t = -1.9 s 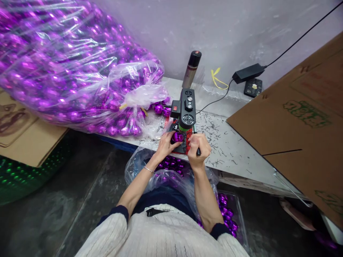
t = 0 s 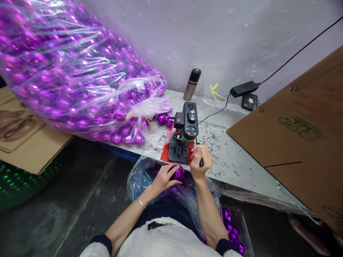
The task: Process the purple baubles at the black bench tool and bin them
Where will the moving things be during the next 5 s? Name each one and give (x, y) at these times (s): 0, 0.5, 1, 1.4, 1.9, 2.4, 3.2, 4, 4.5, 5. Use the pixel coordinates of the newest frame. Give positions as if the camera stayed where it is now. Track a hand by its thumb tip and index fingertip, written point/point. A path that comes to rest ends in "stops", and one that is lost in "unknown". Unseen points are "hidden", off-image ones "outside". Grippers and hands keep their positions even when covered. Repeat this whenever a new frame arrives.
purple bauble: hidden hidden (161, 127) (170, 144) (180, 147) (180, 148) (180, 148) (179, 162) hidden hidden
purple bauble: (169, 122) (169, 122) (169, 122) (169, 122) (169, 122) (169, 122) (169, 122) (169, 122) (169, 123) (164, 127)
left hand: (181, 185)/(180, 166) (163, 124)/(163, 114) (159, 124)/(160, 124) (171, 143)/(169, 140) (183, 152)/(179, 141) (184, 152)/(180, 141) (184, 152)/(180, 141) (182, 172)/(179, 156) (170, 121)/(171, 120) (167, 129)/(163, 124)
right hand: (198, 150)/(192, 157) (197, 151)/(191, 158) (197, 151)/(191, 158) (197, 151)/(191, 157) (197, 151)/(191, 157) (194, 154)/(189, 158) (194, 158)/(188, 161) (200, 147)/(193, 155) (197, 151)/(190, 158) (197, 151)/(190, 157)

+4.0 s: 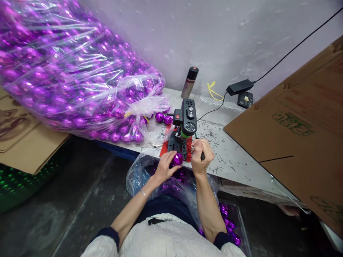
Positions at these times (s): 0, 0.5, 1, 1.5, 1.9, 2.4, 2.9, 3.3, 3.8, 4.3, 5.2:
black press lever handle: (203, 156) (199, 158) (199, 157) (205, 152) (203, 155) (198, 159) (196, 161) (195, 161) (194, 160) (201, 157) (198, 158)
purple bauble: (168, 120) (168, 121) (163, 125) (172, 142) (179, 143) (179, 144) (180, 144) (179, 145) (179, 144) (177, 172) hidden
left hand: (181, 168)/(178, 153) (169, 119)/(170, 117) (165, 126)/(161, 122) (175, 144)/(168, 139) (181, 148)/(175, 138) (182, 151)/(178, 139) (182, 151)/(178, 140) (182, 151)/(178, 140) (182, 151)/(178, 139) (180, 178)/(178, 161) (162, 117)/(159, 115)
right hand: (199, 143)/(192, 150) (196, 147)/(189, 154) (196, 146)/(189, 153) (200, 139)/(194, 148) (198, 143)/(192, 149) (195, 148)/(189, 153) (193, 152)/(188, 156) (193, 153)/(187, 157) (193, 151)/(187, 156) (197, 145)/(191, 153) (195, 147)/(189, 153)

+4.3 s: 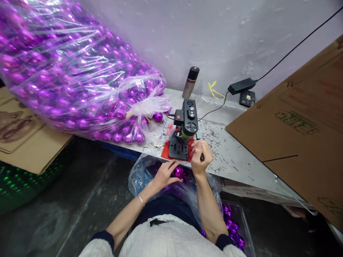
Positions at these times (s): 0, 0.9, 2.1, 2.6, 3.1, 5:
purple bauble: (158, 117) (160, 118) (179, 142) (180, 144) (181, 144) hidden
left hand: (182, 178)/(180, 161) (163, 117)/(160, 115) (182, 148)/(178, 137) (184, 150)/(179, 138) (184, 150)/(179, 139) unknown
right hand: (199, 145)/(192, 153) (196, 147)/(190, 153) (198, 144)/(192, 150) (197, 146)/(191, 151) (194, 153)/(189, 157) (195, 147)/(190, 154)

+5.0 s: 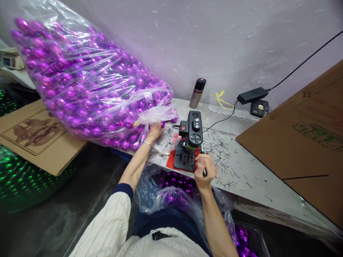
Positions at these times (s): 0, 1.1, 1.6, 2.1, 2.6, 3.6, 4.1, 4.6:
purple bauble: hidden (184, 151) (187, 155) (187, 155) (187, 156) (184, 185) hidden hidden
purple bauble: hidden (158, 132) (158, 132) (158, 132) (158, 132) (158, 132) (165, 132) (165, 135)

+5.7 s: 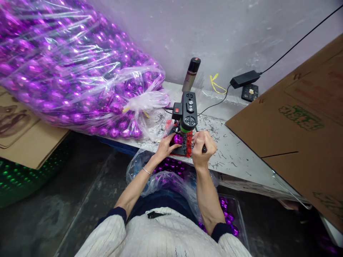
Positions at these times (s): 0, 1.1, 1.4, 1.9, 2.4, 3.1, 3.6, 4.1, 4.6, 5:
black press lever handle: (204, 148) (198, 155) (195, 157) (195, 157) (195, 157) (203, 152) (199, 153) stops
large clear bag of purple baubles: (80, 74) (80, 74) (80, 74) (80, 74) (80, 74) (80, 74) (80, 74) (68, 66) (66, 61) (76, 65)
left hand: (180, 145)/(177, 134) (182, 144)/(177, 134) (182, 145)/(177, 134) (182, 145)/(177, 135) (182, 145)/(177, 135) (182, 146)/(177, 135) (170, 156)/(172, 148) (114, 125)/(102, 123) (126, 123)/(127, 122) (157, 118)/(155, 115)
right hand: (199, 135)/(193, 144) (194, 143)/(188, 148) (192, 147)/(187, 152) (192, 149)/(187, 152) (192, 149)/(187, 152) (198, 139)/(191, 146) (196, 141)/(190, 149) stops

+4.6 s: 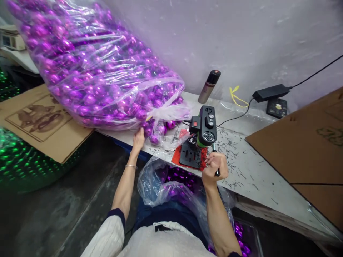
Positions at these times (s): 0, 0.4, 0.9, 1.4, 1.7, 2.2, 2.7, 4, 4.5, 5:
black press lever handle: (218, 171) (217, 172) (216, 172) (217, 171) (225, 166) (222, 169) (221, 171) (207, 173) (222, 170) (217, 171)
purple bauble: hidden (172, 128) (175, 129) (178, 146) (186, 149) (189, 150) (193, 151) (192, 151) (193, 166) hidden
large clear bag of purple baubles: (105, 75) (117, 81) stops
left hand: (142, 129)/(143, 128) (172, 127)/(170, 124) (178, 133)/(174, 122) (178, 143)/(178, 142) (190, 152)/(185, 143) (192, 156)/(191, 144) (195, 158)/(191, 145) (195, 158)/(191, 145) (194, 176)/(194, 159) (163, 131)/(166, 126)
right hand: (216, 158)/(207, 165) (215, 159)/(206, 165) (214, 159)/(206, 165) (214, 158)/(206, 164) (220, 152)/(211, 158) (218, 154)/(210, 161) (216, 156)/(209, 161) (207, 166)/(201, 168) (218, 154)/(210, 161) (213, 158)/(206, 165)

